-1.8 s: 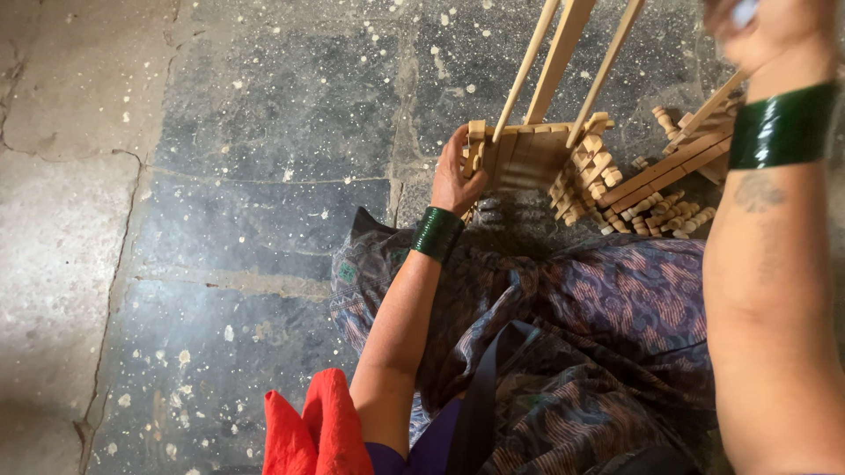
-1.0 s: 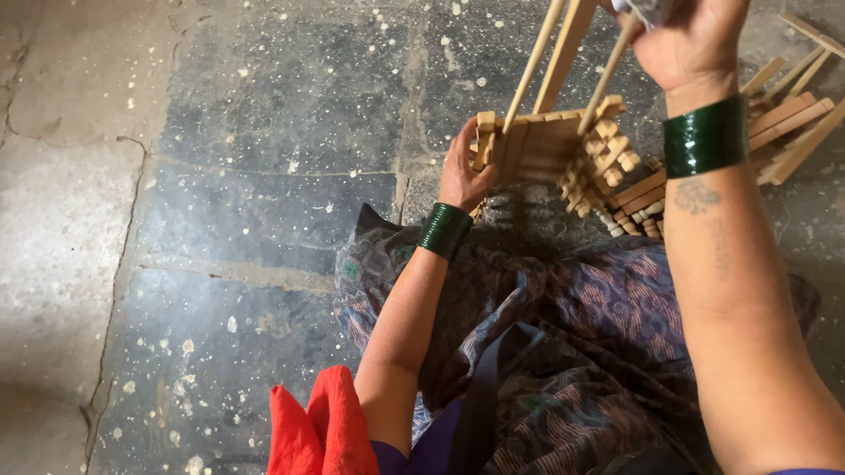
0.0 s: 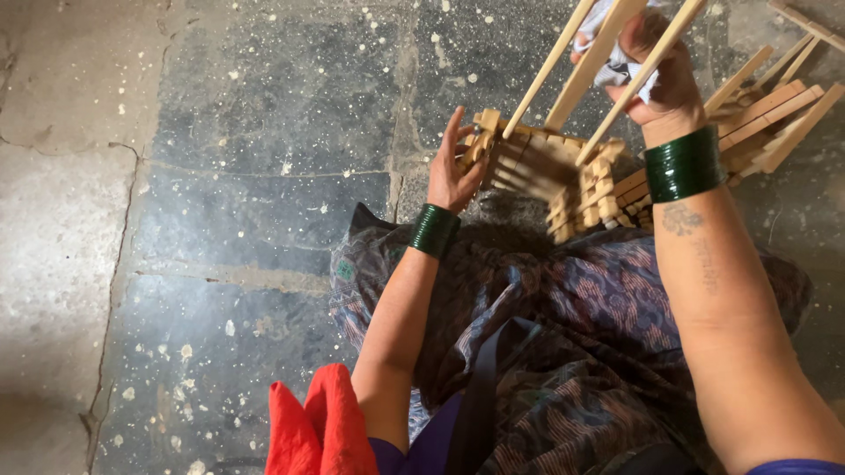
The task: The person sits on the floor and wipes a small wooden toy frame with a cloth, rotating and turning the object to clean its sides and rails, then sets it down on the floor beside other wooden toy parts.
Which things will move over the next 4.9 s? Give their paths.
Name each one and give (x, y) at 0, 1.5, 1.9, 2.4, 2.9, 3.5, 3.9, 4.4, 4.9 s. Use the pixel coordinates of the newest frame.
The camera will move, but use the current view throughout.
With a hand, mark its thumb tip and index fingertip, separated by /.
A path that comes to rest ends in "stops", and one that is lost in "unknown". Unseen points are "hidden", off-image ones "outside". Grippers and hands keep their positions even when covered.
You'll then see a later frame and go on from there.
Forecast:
light wooden toy cart frame: (545, 142) (538, 135) (528, 152) (520, 142) (513, 123) (520, 125) stops
pale blue-white cloth: (621, 55) (574, 150) (552, 175) (543, 167) (581, 129) (590, 146) (549, 171) (490, 185) (482, 190)
left hand: (483, 158)/(454, 108) (487, 149)/(497, 147) (456, 135)/(458, 117) (480, 135)/(471, 106) (470, 111)/(460, 87) (476, 115)/(469, 89) (474, 115)/(466, 91) (476, 114)/(468, 91) (483, 119)/(475, 96)
right hand: (643, 29)/(607, 26) (547, 150)/(554, 139) (536, 169)/(545, 162) (518, 175)/(526, 159) (575, 134)/(584, 119) (595, 145)/(592, 138) (553, 162)/(556, 160) (501, 185)/(492, 180) (488, 194)/(481, 182)

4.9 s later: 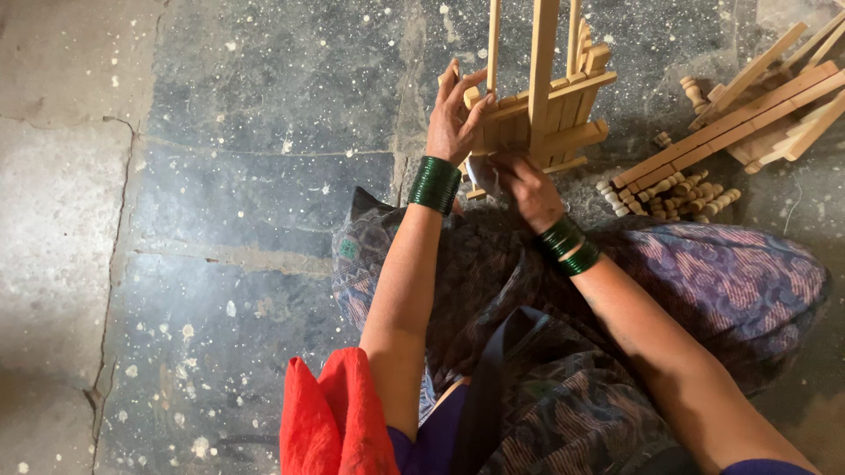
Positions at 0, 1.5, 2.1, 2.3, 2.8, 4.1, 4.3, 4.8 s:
pale blue-white cloth: (488, 173) (532, 137) (486, 137) (576, 99) (611, 51) (575, 135) (554, 144) (558, 145)
left hand: (492, 98)/(485, 73) (503, 126)/(490, 88) (502, 136)/(492, 94) stops
right hand: (494, 177)/(488, 164) (534, 136)/(533, 133) (491, 136)/(491, 138) (584, 89)/(583, 93) (615, 53)/(607, 59) (567, 158)/(585, 124) (556, 151)/(547, 140) (564, 169)/(560, 153)

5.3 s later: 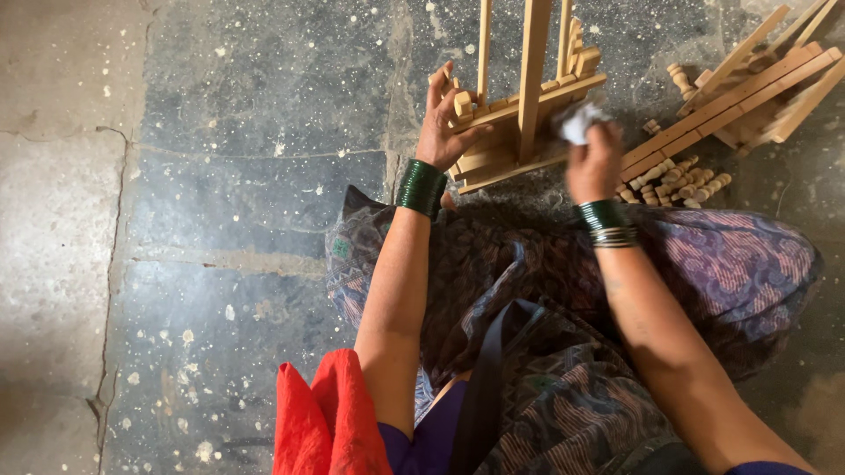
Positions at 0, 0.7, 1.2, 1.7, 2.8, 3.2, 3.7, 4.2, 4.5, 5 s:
pale blue-white cloth: (578, 123) (557, 139) (558, 142) (501, 168) (549, 176) (526, 175) (482, 189) (615, 135) (602, 124) (588, 109)
left hand: (493, 130)/(480, 96) (493, 134)/(479, 103) (493, 132)/(480, 101) (482, 109)/(479, 91) (470, 97)/(479, 86) (468, 97)/(478, 86) (470, 101)/(480, 89) stops
right hand: (578, 131)/(581, 124) (558, 145)/(563, 131) (557, 149)/(565, 137) (525, 175)/(511, 168) (564, 179)/(560, 165) (532, 163)/(534, 159) (493, 191)/(488, 182) (608, 132)/(611, 124) (610, 134)/(608, 118) (583, 126)/(584, 118)

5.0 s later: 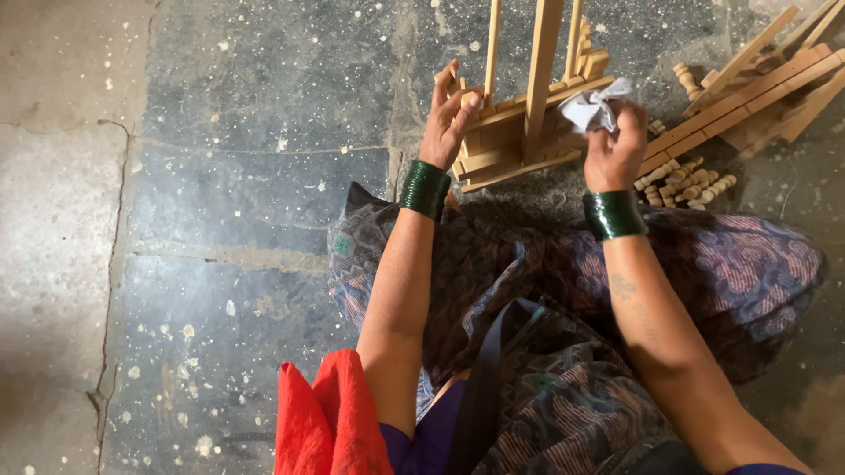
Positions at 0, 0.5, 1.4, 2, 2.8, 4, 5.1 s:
light wooden toy cart frame: (533, 110) (532, 110) (535, 114) (534, 111) (533, 111) (543, 118) (643, 6)
pale blue-white cloth: (593, 108) (559, 127) (488, 173) (598, 104) (553, 138) (589, 15) (636, 44)
left hand: (473, 101)/(481, 91) (472, 101)/(482, 92) (477, 106)/(484, 94) (473, 103)/(482, 93) (473, 105)/(480, 93) (489, 115)/(493, 104) (522, 131)/(528, 96)
right hand: (587, 125)/(588, 118) (560, 145)/(557, 133) (517, 193)/(498, 178) (600, 121)/(602, 111) (559, 151)/(555, 146) (585, 30)/(589, 13) (634, 40)/(636, 29)

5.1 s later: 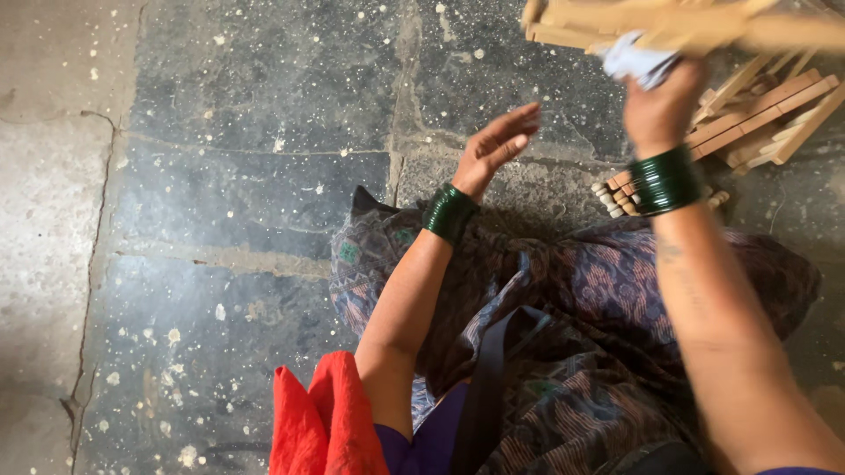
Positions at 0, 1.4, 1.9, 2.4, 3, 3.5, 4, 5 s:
light wooden toy cart frame: (647, 24) (575, 77) (578, 78) (576, 81) (576, 85) stops
pale blue-white cloth: (639, 61) (553, 185) (536, 209) (531, 205) (523, 186) (573, 130) (521, 182) (533, 112)
left hand: (524, 140)/(530, 105) (474, 158)/(458, 165) (510, 195)/(499, 188) (516, 197)/(499, 164) (513, 209)/(501, 183) (516, 232)/(502, 195) (519, 235)/(508, 201) (521, 223)/(515, 200)
right hand: (637, 56)/(640, 46) (550, 204)/(553, 189) (552, 210)/(535, 189) (529, 220)/(533, 200) (521, 189)/(514, 183) (577, 140)/(565, 126) (529, 186)/(516, 177) (541, 155)/(521, 109)

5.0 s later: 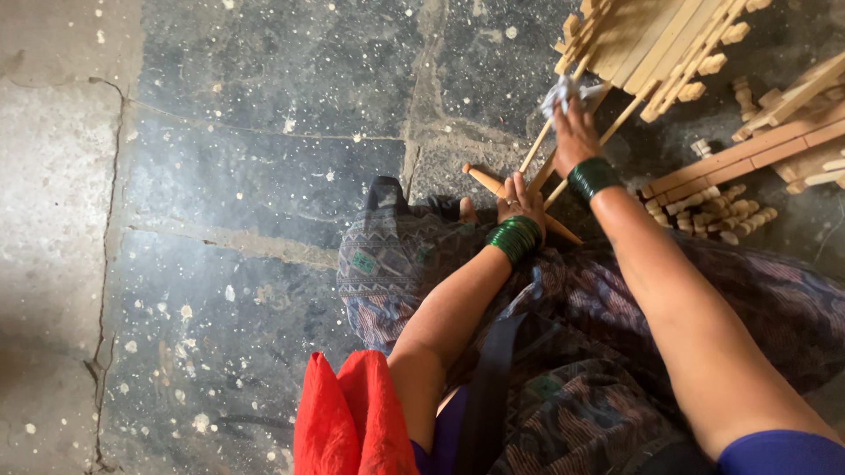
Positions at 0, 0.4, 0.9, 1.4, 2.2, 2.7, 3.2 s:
pale blue-white cloth: (565, 95) (558, 135) (581, 105) (537, 163) (589, 135) (607, 119) (565, 164)
left hand: (540, 214)/(537, 188) (539, 212)/(536, 185) (541, 213)/(536, 187) (539, 202)/(537, 177) (535, 199)/(539, 177) (530, 206)/(536, 180) (534, 197)/(532, 176)
right hand: (569, 143)/(552, 91) (567, 150)/(555, 138) (574, 124)/(575, 114) (545, 178)/(527, 170) (580, 155)/(572, 143) (593, 147)/(582, 131) (550, 195)/(539, 179)

